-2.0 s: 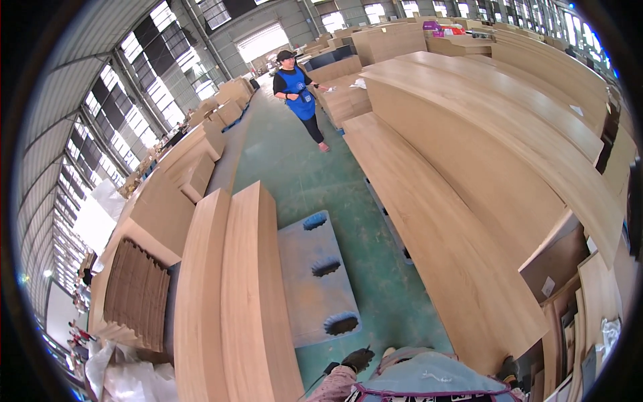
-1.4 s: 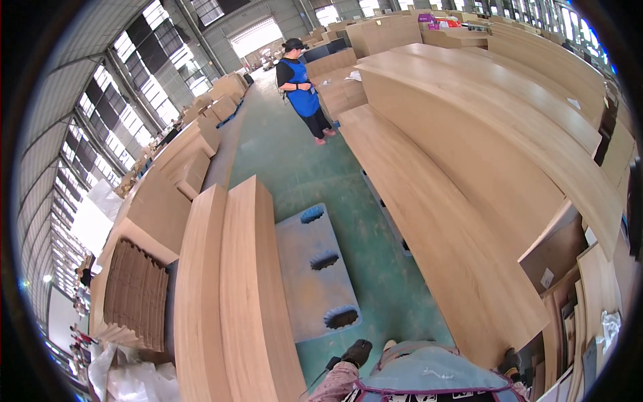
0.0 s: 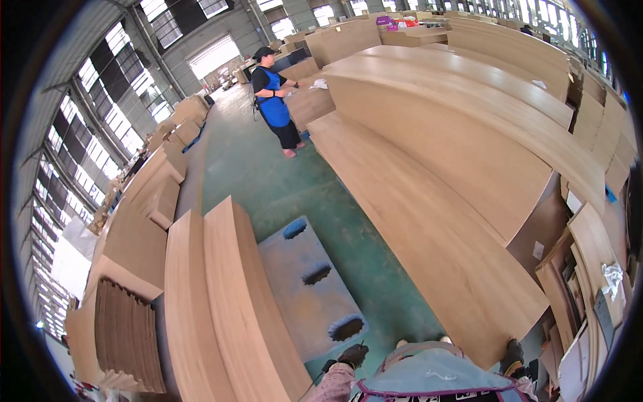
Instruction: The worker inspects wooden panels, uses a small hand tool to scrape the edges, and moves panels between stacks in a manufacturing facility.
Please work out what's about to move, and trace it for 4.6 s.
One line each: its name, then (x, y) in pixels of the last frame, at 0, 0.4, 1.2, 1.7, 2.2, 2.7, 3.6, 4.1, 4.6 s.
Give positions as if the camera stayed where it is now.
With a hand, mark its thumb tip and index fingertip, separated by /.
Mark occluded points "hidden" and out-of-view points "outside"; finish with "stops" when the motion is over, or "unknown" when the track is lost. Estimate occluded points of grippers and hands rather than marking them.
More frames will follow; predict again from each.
long light wood panel: (424, 219) (428, 218) (432, 224) (430, 226) (416, 225) (386, 229) (300, 290) (288, 326) (266, 352)
small metal scraper blade: (363, 343) (368, 356) (391, 370) (431, 353) (473, 328) (448, 332) hidden hidden hidden
left hand: (366, 349)/(365, 354) (374, 363)/(372, 369) (401, 374)/(402, 374) (480, 346)/(482, 340) (481, 330)/(481, 326) (452, 335)/(454, 329) outside outside outside
right hand: (513, 337)/(510, 338) (514, 330)/(510, 332) (515, 323)/(511, 330) (519, 327)/(515, 332) (503, 330)/(494, 332) (475, 337)/(468, 343) (403, 394)/(396, 396) outside outside

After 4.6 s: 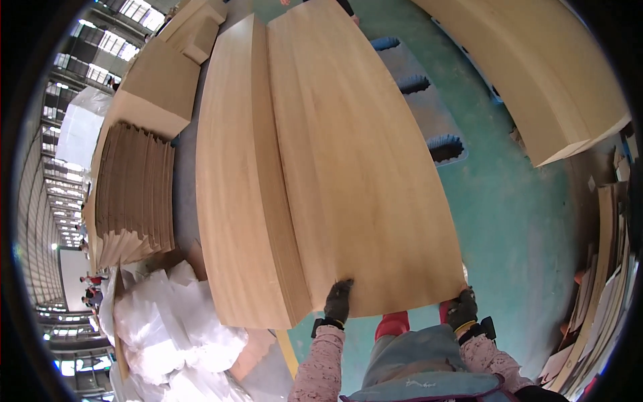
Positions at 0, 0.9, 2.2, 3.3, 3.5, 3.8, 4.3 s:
long light wood panel: (357, 146) (349, 178) (291, 122) stops
small metal scraper blade: hidden (336, 312) (331, 308) hidden hidden (560, 76) hidden
left hand: (348, 286)/(350, 283) (345, 313)/(347, 309) (338, 314)/(342, 315) (527, 146)/(524, 153) (544, 116)/(541, 125) (570, 99)/(570, 110) unknown
right hand: (466, 287)/(464, 286) (430, 270)/(435, 262) (423, 286)/(432, 275) (594, 228)/(588, 235) (622, 218)/(617, 221) unknown

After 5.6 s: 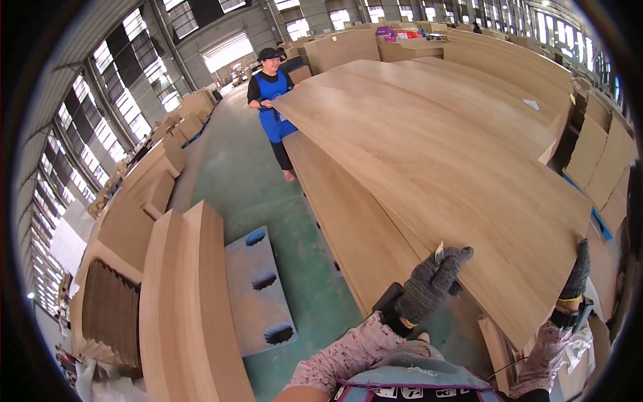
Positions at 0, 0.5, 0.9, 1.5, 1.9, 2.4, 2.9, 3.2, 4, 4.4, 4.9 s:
long light wood panel: (422, 171) (363, 209) (321, 247) (273, 288) (242, 312) (218, 335) (211, 345) (212, 348) (199, 362) (200, 345) (197, 327)
small metal scraper blade: (439, 249) (309, 306) (285, 377) outside outside outside outside outside outside outside outside
left hand: (460, 266)/(467, 254) (324, 325)/(336, 314) (298, 386)/(306, 377) outside/(256, 398) outside outside outside outside outside outside outside
right hand: (584, 240)/(571, 230) (488, 316)/(488, 300) (398, 368)/(400, 358) (322, 393)/(323, 391) outside outside outside (268, 401)/(278, 401) outside outside outside

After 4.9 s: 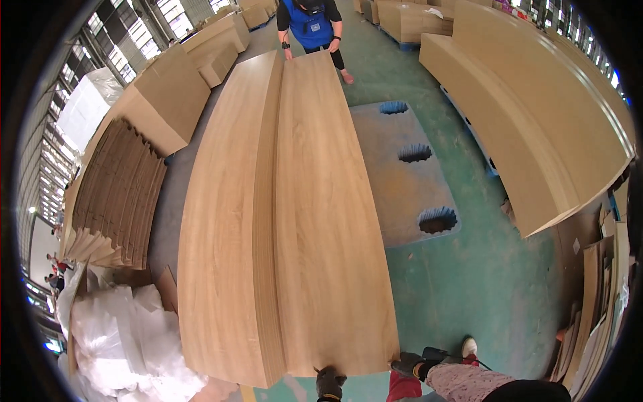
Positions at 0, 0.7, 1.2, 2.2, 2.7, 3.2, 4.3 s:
long light wood panel: (327, 196) (326, 201) (312, 159) stops
small metal scraper blade: (315, 369) (311, 366) (331, 386) hidden (380, 182) (410, 146) (324, 98)
left hand: (331, 368)/(333, 366) (325, 367)/(326, 366) (340, 391)/(342, 390) (389, 344)/(387, 338) (393, 185)/(392, 191) (421, 146)/(421, 154) (334, 93)/(335, 99)
right hand: (387, 362)/(394, 361) (382, 367)/(392, 362) (429, 353)/(429, 348) (527, 205)/(526, 208) (526, 229)/(527, 232) (504, 100)/(505, 103) (362, 42)/(364, 45)

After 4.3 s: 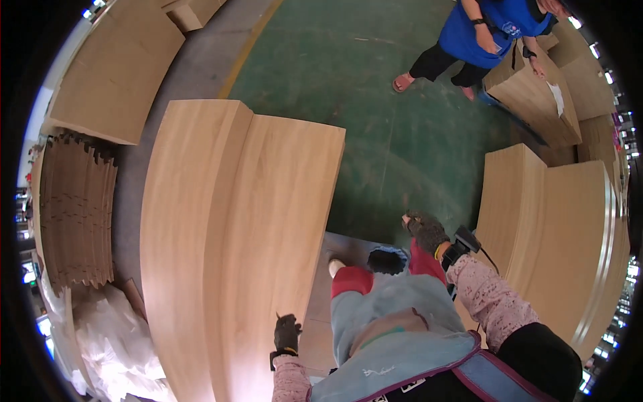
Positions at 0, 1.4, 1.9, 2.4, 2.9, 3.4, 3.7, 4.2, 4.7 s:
left hand: (291, 316)/(291, 315) (361, 304)/(361, 303) (364, 293)/(365, 294) (367, 293)/(368, 293) (368, 293)/(369, 293) (371, 292)/(373, 292) stops
right hand: (406, 220)/(406, 220) (361, 156)/(360, 153) (404, 206)/(407, 206) (406, 196)/(409, 199) (402, 203)/(405, 202) (401, 200)/(401, 199) (389, 192)/(385, 190) (386, 192)/(383, 190) (396, 195)/(394, 193)

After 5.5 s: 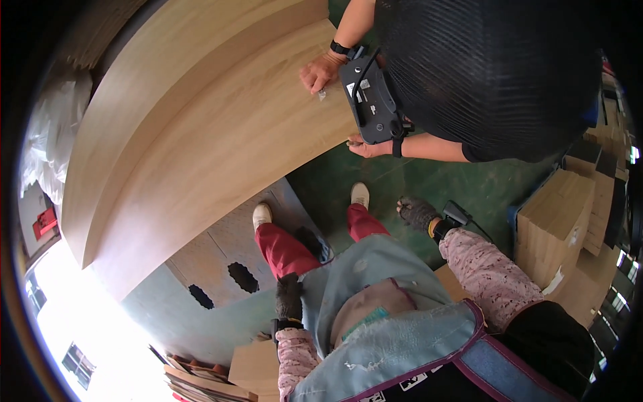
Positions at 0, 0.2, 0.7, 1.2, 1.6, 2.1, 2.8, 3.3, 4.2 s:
left hand: (293, 278)/(293, 275) (291, 279)/(292, 277) (288, 282)/(290, 280) (287, 280)/(288, 278) (288, 279)/(289, 277) (288, 278)/(289, 276) (287, 276)/(288, 275) (285, 275)/(286, 272) (272, 248)/(272, 245)
right hand: (398, 209)/(398, 206) (395, 213)/(396, 211) (396, 213)/(396, 209) (395, 216)/(394, 211) (395, 215)/(396, 211) (395, 214)/(395, 211) (396, 215)/(397, 212) (398, 214)/(398, 214) (429, 212)/(429, 210)

